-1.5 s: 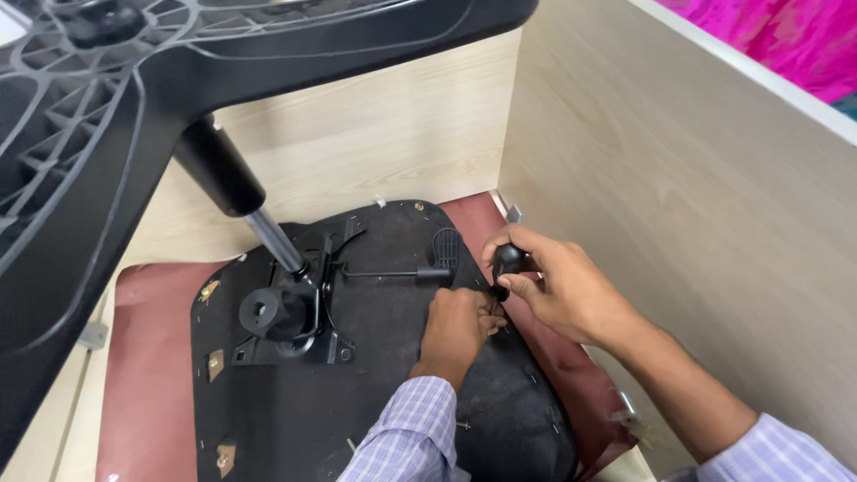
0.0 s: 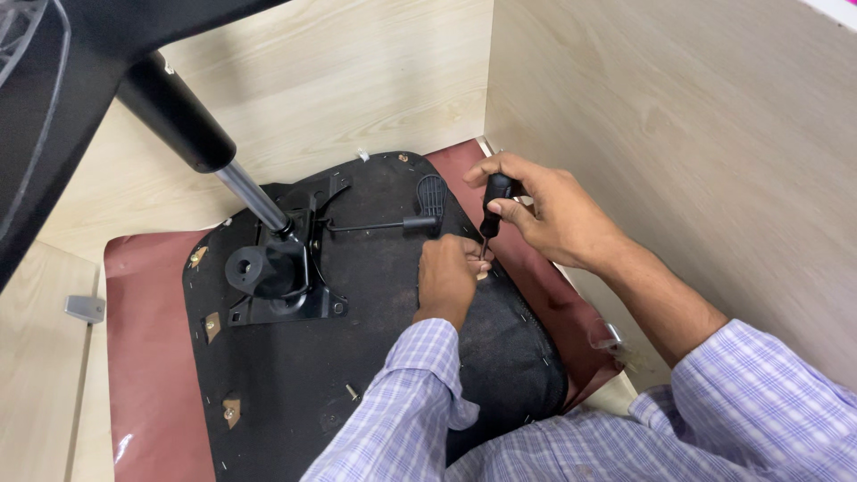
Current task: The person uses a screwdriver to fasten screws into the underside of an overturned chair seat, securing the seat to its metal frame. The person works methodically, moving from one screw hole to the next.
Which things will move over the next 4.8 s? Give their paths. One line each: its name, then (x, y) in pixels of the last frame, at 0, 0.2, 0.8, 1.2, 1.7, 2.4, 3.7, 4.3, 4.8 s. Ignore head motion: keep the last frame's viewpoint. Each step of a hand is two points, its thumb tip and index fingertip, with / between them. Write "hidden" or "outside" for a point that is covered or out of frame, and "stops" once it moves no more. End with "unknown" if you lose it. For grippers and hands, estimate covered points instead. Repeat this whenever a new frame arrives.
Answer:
left hand: (485, 262)/(487, 254) (486, 263)/(489, 258) (484, 254)/(485, 247) (485, 260)/(487, 252) (482, 261)/(482, 252) (484, 260)/(485, 249) (491, 256)/(488, 255) (478, 278)/(470, 243) (482, 274)/(479, 249)
right hand: (490, 207)/(474, 175) (478, 212)/(496, 180) (491, 204)/(472, 180) (491, 203)/(482, 181) (488, 200)/(492, 170) (482, 206)/(476, 182) (468, 221)/(470, 190) (489, 207)/(486, 183) (477, 213)/(469, 192)

